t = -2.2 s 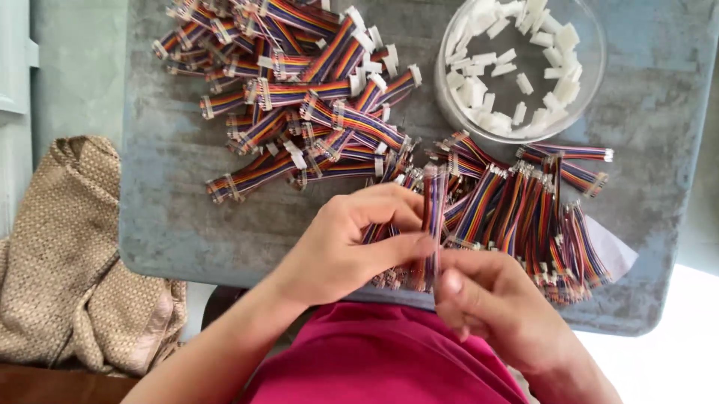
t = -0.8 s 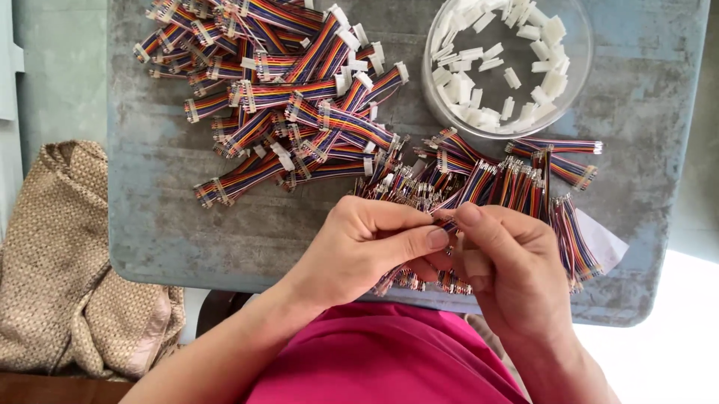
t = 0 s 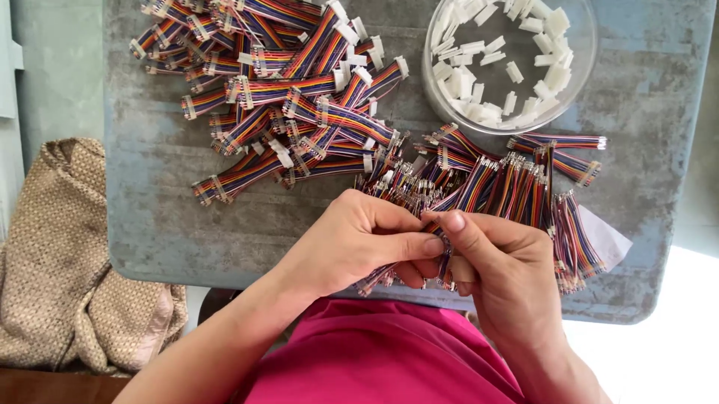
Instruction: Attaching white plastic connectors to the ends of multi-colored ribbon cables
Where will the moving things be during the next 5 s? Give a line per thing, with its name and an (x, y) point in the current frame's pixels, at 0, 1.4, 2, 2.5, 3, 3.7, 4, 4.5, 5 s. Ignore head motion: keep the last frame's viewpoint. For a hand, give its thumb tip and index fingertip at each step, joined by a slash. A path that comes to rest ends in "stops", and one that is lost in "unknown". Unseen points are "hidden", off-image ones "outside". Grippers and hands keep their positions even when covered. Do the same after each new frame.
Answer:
multi-colored ribbon cable: (433, 232) (431, 264) (428, 255) (429, 252) (433, 239) (422, 240) (417, 234) (278, 176) (278, 176)
white plastic connector: hidden (452, 250) (449, 250) (450, 252) (449, 239) (438, 241) (430, 236) (318, 157) (318, 157)
left hand: (439, 246)/(443, 253) (428, 280)/(420, 299) (427, 266)/(416, 282) (430, 262)/(415, 275) (436, 248)/(411, 266) (416, 242)/(388, 252) (413, 238)/(380, 250) (444, 241)/(410, 232) (437, 251)/(424, 255)
right hand: (453, 217)/(428, 213) (467, 260)/(447, 234) (461, 261)/(443, 235) (459, 262)/(445, 238) (448, 252)/(442, 232) (435, 250)/(433, 230) (427, 245)/(423, 226) (562, 204)/(543, 190) (452, 249)/(445, 292)

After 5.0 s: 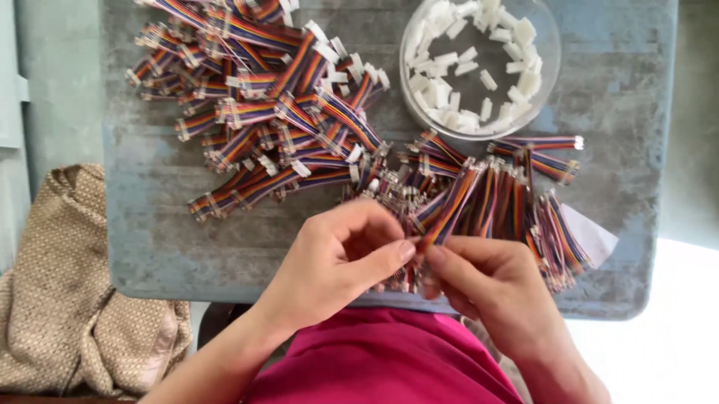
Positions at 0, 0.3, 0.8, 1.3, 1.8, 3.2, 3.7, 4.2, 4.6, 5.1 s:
multi-colored ribbon cable: (449, 210) (414, 220) (428, 269) (388, 235) (415, 273) (414, 253) (412, 247) (412, 237) (406, 236) (337, 222)
white plastic connector: hidden hidden hidden (460, 218) (429, 248) (432, 254) (425, 251) (425, 238) (419, 240) (363, 222)
left hand: (413, 250)/(401, 255) (432, 250)/(448, 233) (458, 268)/(426, 291) (417, 214)/(421, 237) (435, 290)/(432, 305) (416, 270)/(396, 288) (415, 258)/(393, 275) (408, 239)/(382, 262) (398, 241)/(378, 250) (330, 191)/(318, 152)
right hand: (431, 249)/(428, 291) (415, 268)/(416, 289) (459, 225)/(434, 227) (462, 233)/(445, 176) (438, 259)/(420, 224) (441, 266)/(430, 242) (426, 266)/(420, 246) (424, 249)/(421, 232) (412, 249)/(411, 236) (610, 163)/(588, 156)

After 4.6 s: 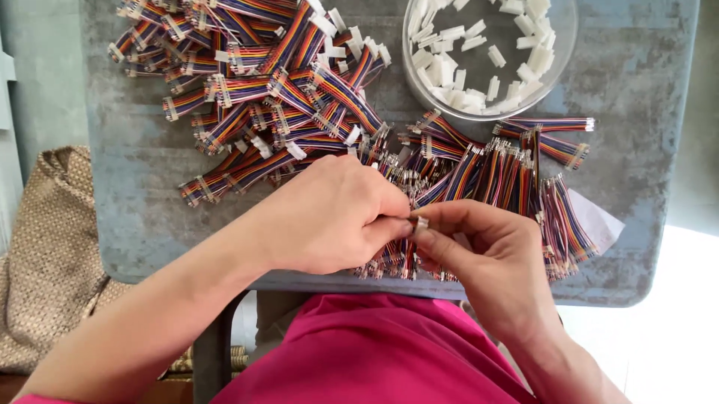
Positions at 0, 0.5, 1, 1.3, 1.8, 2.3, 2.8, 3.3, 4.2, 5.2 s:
multi-colored ribbon cable: (409, 222) (334, 206) (255, 189) stops
white plastic connector: (421, 226) (364, 208) (305, 189) stops
multi-colored ribbon cable: hidden hidden (469, 200) (434, 209) (423, 261) (404, 223) (409, 240) (404, 241) (423, 240) (419, 225)
white plastic connector: hidden hidden hidden hidden hidden (468, 212) (437, 217) (437, 229) (441, 235) (432, 227)
left hand: (400, 226)/(378, 236) (327, 173)/(314, 131) (423, 239)/(418, 261) (448, 238)/(468, 209) (458, 243)/(446, 269) (433, 209)/(444, 218) (427, 251)/(432, 270) (429, 257)/(415, 274) (418, 247)/(404, 270) (416, 228)/(384, 239)
right hand: (414, 235)/(413, 221) (631, 144)/(606, 137) (446, 242)/(440, 280) (436, 249)/(434, 274) (451, 203)/(436, 214) (486, 201)/(460, 144) (447, 224)/(431, 203) (439, 243)/(420, 225) (447, 242)/(432, 222) (429, 239)/(425, 224)

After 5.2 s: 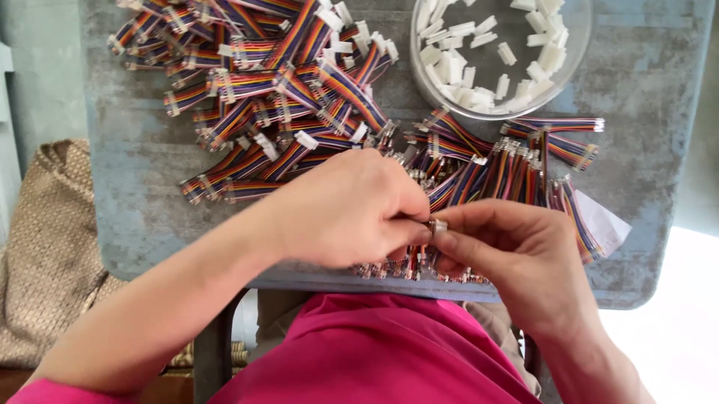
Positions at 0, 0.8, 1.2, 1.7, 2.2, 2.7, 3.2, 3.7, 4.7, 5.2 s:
multi-colored ribbon cable: (426, 227) (418, 219) (373, 198) (236, 169) (228, 191) stops
white plastic connector: (439, 229) (434, 221) (395, 199) (268, 144) (266, 170) stops
multi-colored ribbon cable: hidden hidden hidden hidden hidden hidden (499, 195) (472, 227) (436, 287) (461, 246)
handful of white plastic connectors: hidden hidden hidden hidden outside (608, 100) hidden hidden hidden (506, 238)
left hand: (424, 232)/(392, 242) (414, 224)/(379, 234) (395, 207)/(364, 228) (270, 155)/(269, 127) (433, 189)/(434, 172) (509, 245)/(499, 208) (514, 236)/(512, 220) (475, 217)/(501, 206) (488, 261)/(486, 279) (473, 258)/(488, 245)
right hand: (437, 242)/(433, 226) (433, 233)/(428, 215) (438, 201)/(423, 188) (417, 58)/(455, 73) outside (618, 38)/(603, 23) (517, 235)/(504, 267) (478, 273)/(473, 292) (477, 225)/(462, 220) (486, 186)/(475, 178)

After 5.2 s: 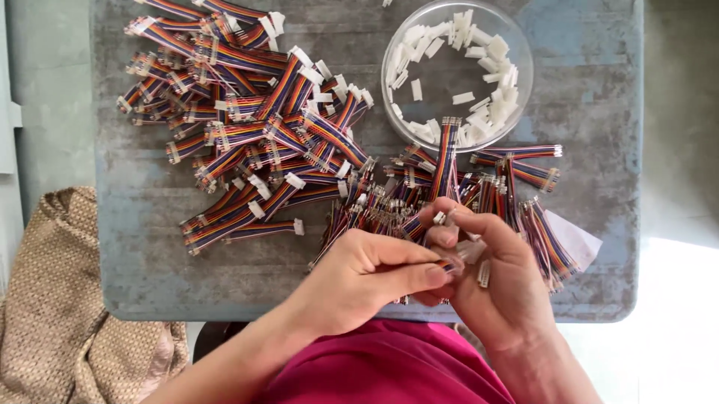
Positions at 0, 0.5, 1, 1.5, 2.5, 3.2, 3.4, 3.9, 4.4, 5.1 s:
multi-colored ribbon cable: (433, 267) (427, 258) (381, 275) (381, 273) (414, 255) (384, 247) (385, 259) (386, 252) (395, 255) (390, 248)
white plastic connector: (440, 218) (429, 242) (437, 265) (436, 265) (433, 251) (424, 245) (422, 246) (421, 251) (411, 254) (402, 245)
handful of white plastic connectors: (476, 258) (468, 251) (476, 253) (478, 250) (482, 257) (473, 253) (469, 251) (468, 256) (457, 264) (445, 256)
left hand: (442, 277)/(457, 265) (424, 267)/(438, 268) (414, 280)/(416, 294) (412, 280)/(406, 295) (415, 264)/(400, 288) (406, 267)/(390, 280) (402, 241)/(403, 273) (409, 267)/(397, 286) (397, 257)/(369, 285) (391, 255)/(358, 273)
right hand: (454, 212)/(445, 205) (441, 259)/(424, 236) (448, 272)/(436, 257) (449, 268)/(437, 254) (435, 257)/(434, 248) (428, 253)/(423, 242) (427, 254)/(422, 246) (426, 259)/(421, 248) (409, 265)/(410, 256) (405, 253)/(401, 249)

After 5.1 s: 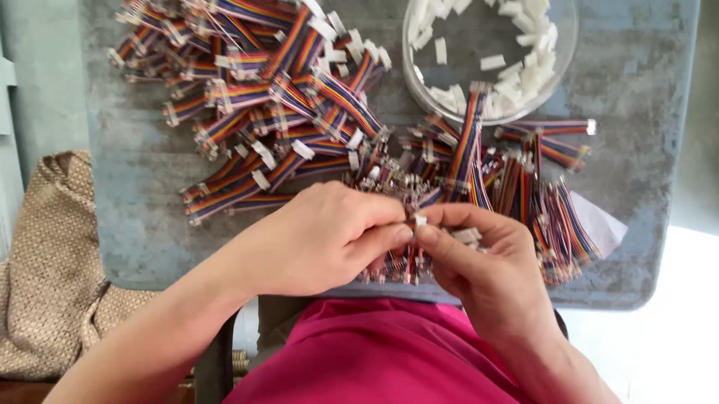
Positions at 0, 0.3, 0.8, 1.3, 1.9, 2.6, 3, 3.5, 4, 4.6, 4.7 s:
multi-colored ribbon cable: (408, 226) (396, 227) (333, 208) (271, 176) stops
white plastic connector: (420, 223) (415, 222) (349, 206) (314, 166) stops
multi-colored ribbon cable: (467, 137) (467, 137) (467, 137) (484, 151) (440, 205) (443, 199) (429, 237) (432, 238) (400, 251) (433, 242) (431, 237)
white plastic connector: hidden hidden hidden hidden hidden hidden (454, 218) (449, 224) (454, 234) stops
handful of white plastic connectors: (466, 237) (460, 236) (479, 226) hidden hidden (507, 230) (491, 251) (499, 235) (501, 236) stops
left hand: (408, 233)/(371, 252) (391, 232)/(369, 234) (343, 222)/(341, 229) (489, 143)/(468, 154) (452, 173)/(480, 169) (447, 206)/(456, 212) (450, 254)/(446, 271) (443, 251)/(449, 262) (435, 250)/(425, 271) (432, 247)/(418, 270) (434, 243)/(417, 264)
right hand: (423, 231)/(418, 227) (419, 232)/(414, 223) (433, 214)/(421, 205) (519, 199)/(512, 166) (440, 261)/(423, 249) (514, 180)/(459, 159) (475, 215)/(467, 208) (463, 250)/(452, 210) (465, 244)/(448, 225) stops

